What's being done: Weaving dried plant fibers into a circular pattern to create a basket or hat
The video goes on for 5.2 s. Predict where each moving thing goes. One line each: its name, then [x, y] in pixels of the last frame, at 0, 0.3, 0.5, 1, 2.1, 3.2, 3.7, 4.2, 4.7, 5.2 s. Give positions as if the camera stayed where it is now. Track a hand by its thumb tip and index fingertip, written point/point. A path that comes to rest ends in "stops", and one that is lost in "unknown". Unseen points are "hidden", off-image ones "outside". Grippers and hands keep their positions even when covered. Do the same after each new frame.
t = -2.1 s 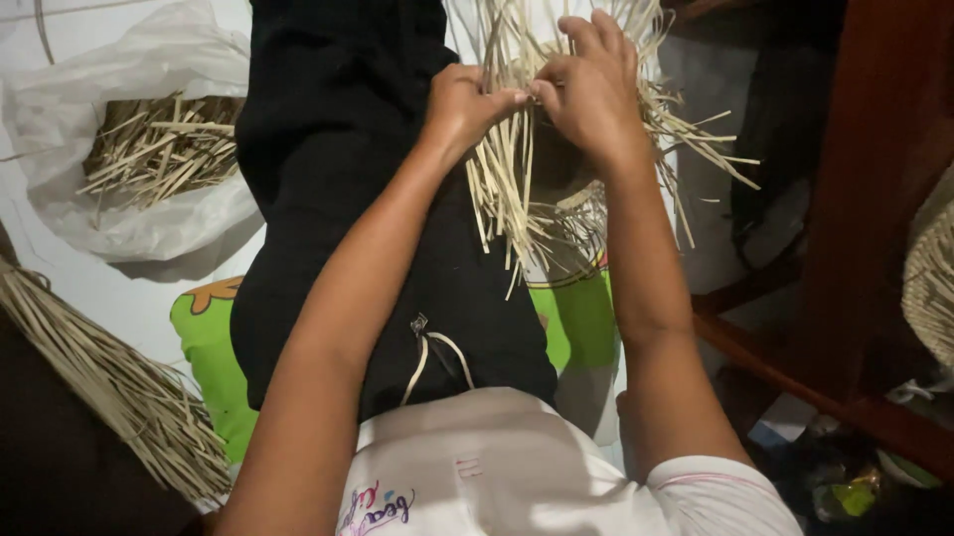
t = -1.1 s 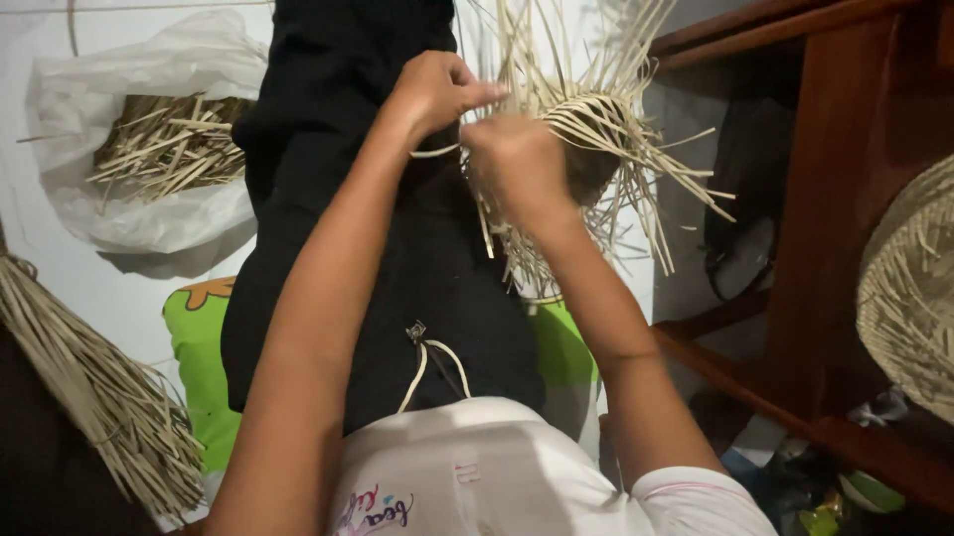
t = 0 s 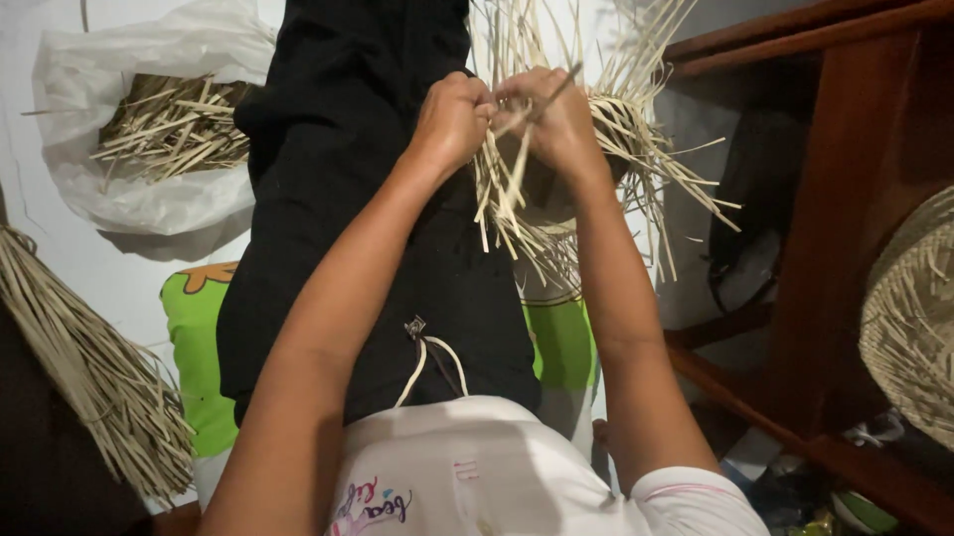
left hand: [485, 107]/[485, 112] [486, 106]/[490, 106] [490, 109]/[491, 102] [498, 111]/[502, 115] [495, 113]/[499, 116] [506, 117]/[498, 124] [508, 117]/[495, 123] [508, 108]/[498, 121] [506, 111]/[507, 112] [520, 111]/[512, 124]
right hand: [500, 111]/[502, 103] [498, 96]/[507, 106] [503, 99]/[511, 106] [505, 124]/[505, 117] [505, 83]/[523, 91] [507, 124]/[522, 115] [516, 107]/[510, 112] [512, 105]/[518, 113] [524, 74]/[535, 74] [534, 140]/[532, 120]

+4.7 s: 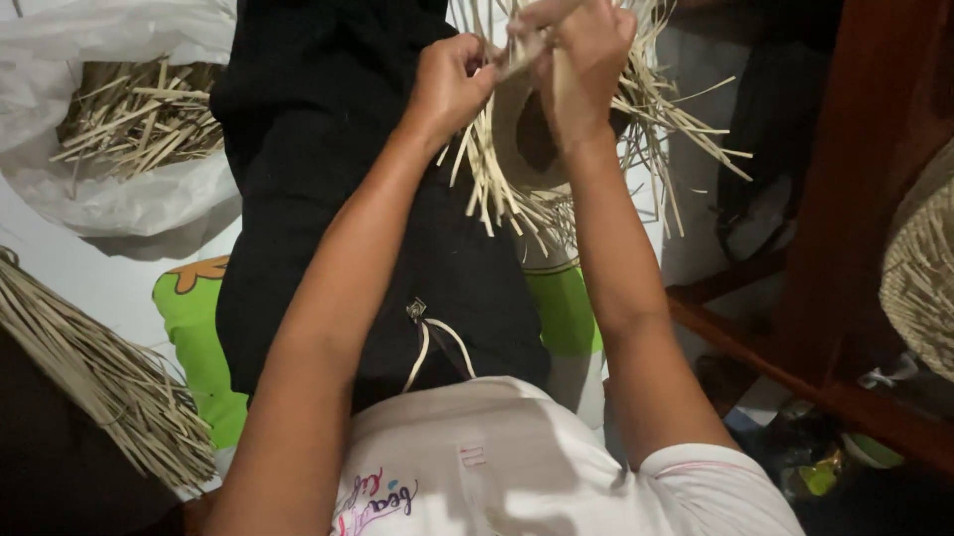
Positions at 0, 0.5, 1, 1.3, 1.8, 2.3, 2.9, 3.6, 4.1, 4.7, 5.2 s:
left hand: [493, 67]/[495, 68] [508, 65]/[501, 80] [506, 59]/[479, 80] [502, 62]/[493, 79] [505, 61]/[494, 77] [504, 62]/[493, 76] [502, 64]/[502, 69] [509, 70]/[502, 77] [518, 62]/[504, 72] [522, 55]/[512, 77] [516, 59]/[511, 58]
right hand: [510, 23]/[521, 23] [526, 98]/[522, 75] [521, 66]/outside [541, 76]/[519, 77] [532, 72]/[542, 73] [513, 80]/[526, 83] [519, 32]/[533, 30] [517, 72]/[524, 69] [523, 51]/[539, 49] [524, 78]/[540, 63] [521, 71]/[539, 66]

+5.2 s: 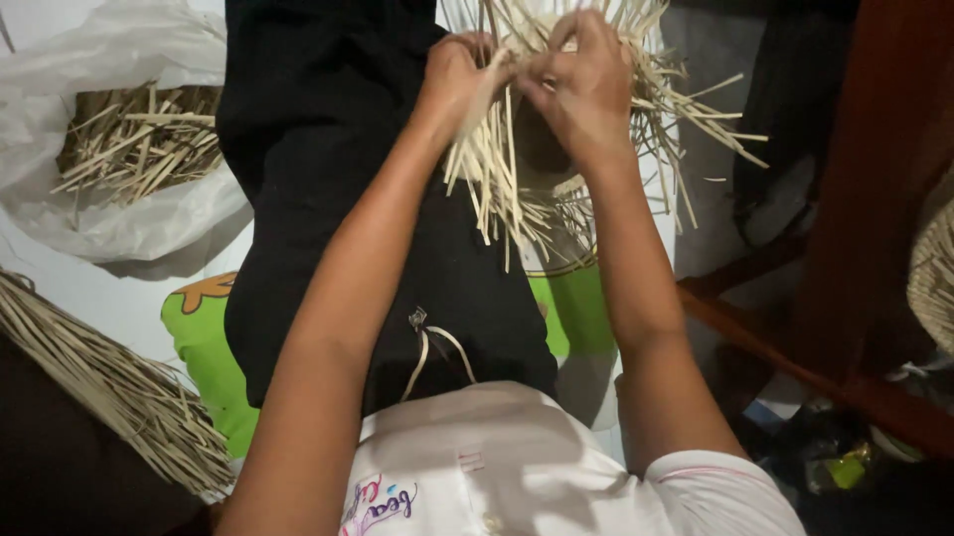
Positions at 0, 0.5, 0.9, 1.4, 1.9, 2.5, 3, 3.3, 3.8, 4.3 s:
right hand: [513, 77]/[531, 72] [535, 48]/[538, 35] [526, 37]/[532, 44] [527, 58]/[543, 53] [537, 40]/[543, 42] [525, 52]/[541, 50] [538, 49]/[553, 48] [538, 57]/[549, 64] [537, 43]/[541, 46] [558, 68]/[553, 61]

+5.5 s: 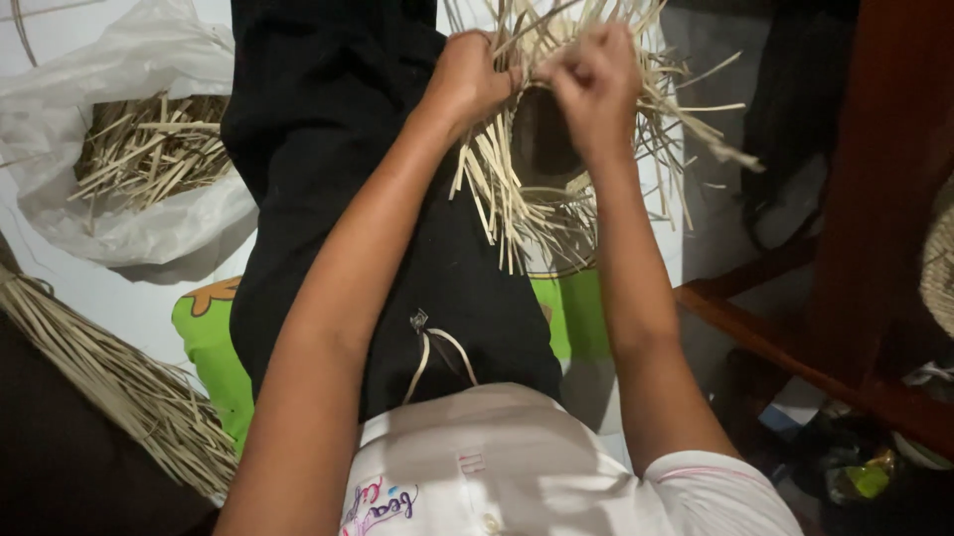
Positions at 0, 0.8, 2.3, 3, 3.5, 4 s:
partly woven straw basket: [558, 119] [580, 111] [569, 108] [563, 104] [566, 99] [563, 113]
left hand: [520, 70]/[505, 72] [536, 61]/[494, 81] [491, 5]/outside [522, 51]/[522, 40] unknown
right hand: [538, 64]/[556, 71] [574, 7]/outside [620, 41]/[623, 13] [613, 38]/[608, 13] [613, 37]/[608, 10] [622, 46]/[611, 21]

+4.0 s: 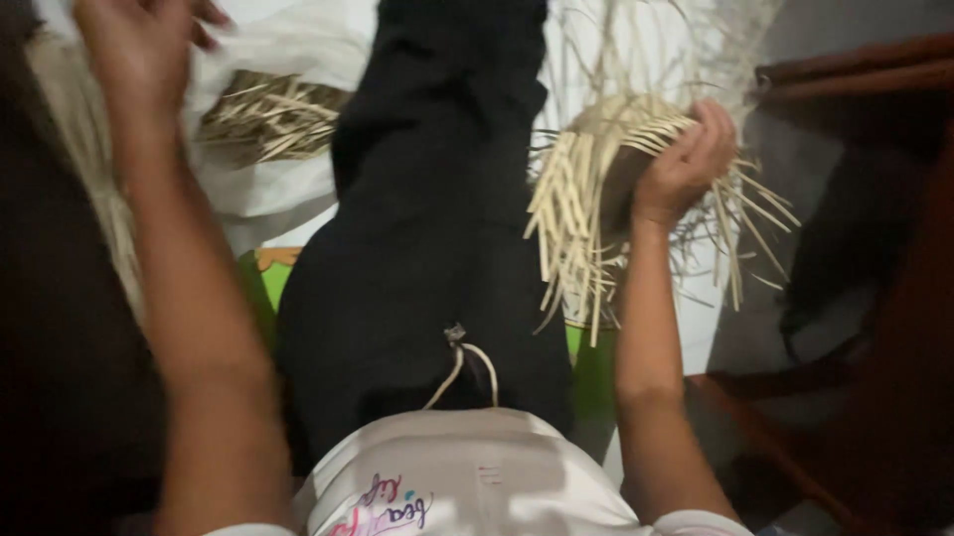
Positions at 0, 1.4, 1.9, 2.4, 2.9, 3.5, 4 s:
partly woven straw basket: [634, 176] [639, 170] [644, 182] [647, 187] [654, 188] [645, 183] [636, 176]
left hand: outside/[207, 11] [593, 103]/[602, 101] [614, 145]/[616, 122] [550, 125]/[565, 100] [630, 157]/[607, 150] [625, 128]/[597, 111] [556, 149]/[551, 148]
right hand: [703, 129]/[697, 105] [736, 158]/[726, 155] [752, 168]/[736, 170] [757, 139]/[754, 138] [640, 142]/[638, 142] [621, 152]/[620, 152] [550, 194]/[545, 197]

